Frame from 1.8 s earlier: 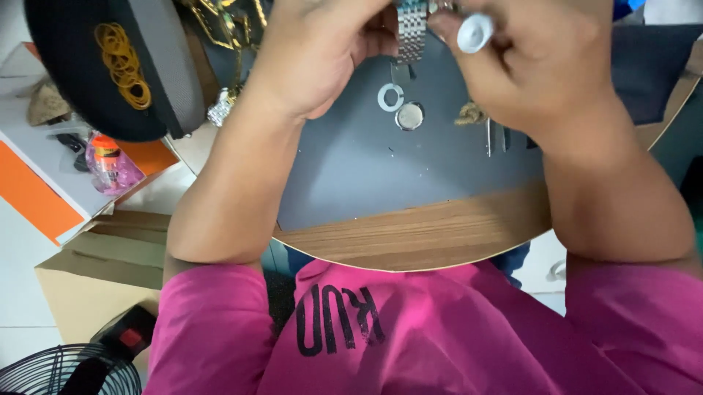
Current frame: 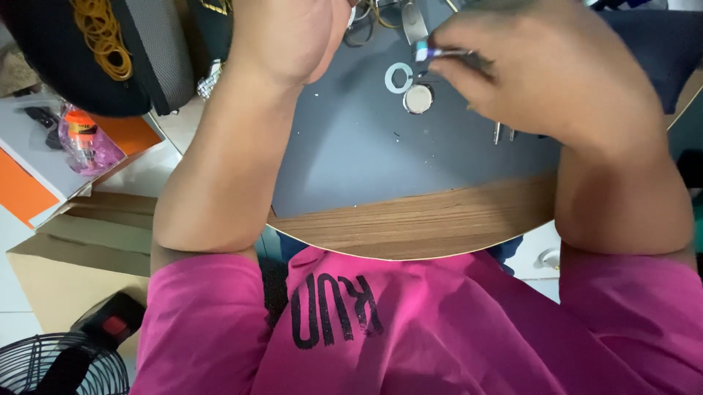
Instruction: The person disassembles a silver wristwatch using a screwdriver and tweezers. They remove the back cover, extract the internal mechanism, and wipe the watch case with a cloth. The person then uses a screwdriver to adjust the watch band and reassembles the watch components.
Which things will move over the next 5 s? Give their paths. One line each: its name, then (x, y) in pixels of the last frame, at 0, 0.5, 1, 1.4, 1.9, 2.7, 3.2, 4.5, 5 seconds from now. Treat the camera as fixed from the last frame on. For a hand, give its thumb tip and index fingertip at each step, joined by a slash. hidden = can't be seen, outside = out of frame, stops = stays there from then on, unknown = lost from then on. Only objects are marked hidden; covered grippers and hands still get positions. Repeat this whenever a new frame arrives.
silver and blue precision screwdriver: (448, 53) (530, 27) outside outside outside outside outside outside hidden

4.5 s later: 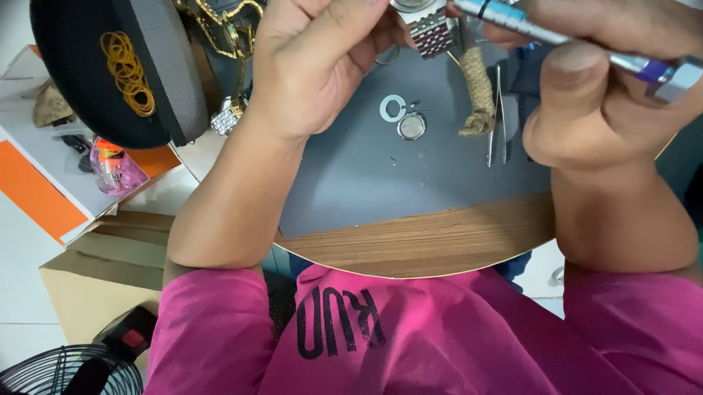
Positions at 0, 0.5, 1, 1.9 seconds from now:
silver wristwatch: (424, 15) (428, 24) (452, 19) (457, 18)
silver and blue precision screwdriver: (566, 42) hidden hidden (576, 60)
left hand: outside (374, 5)/(398, 3) (390, 8)/outside (406, 8)/(419, 12)

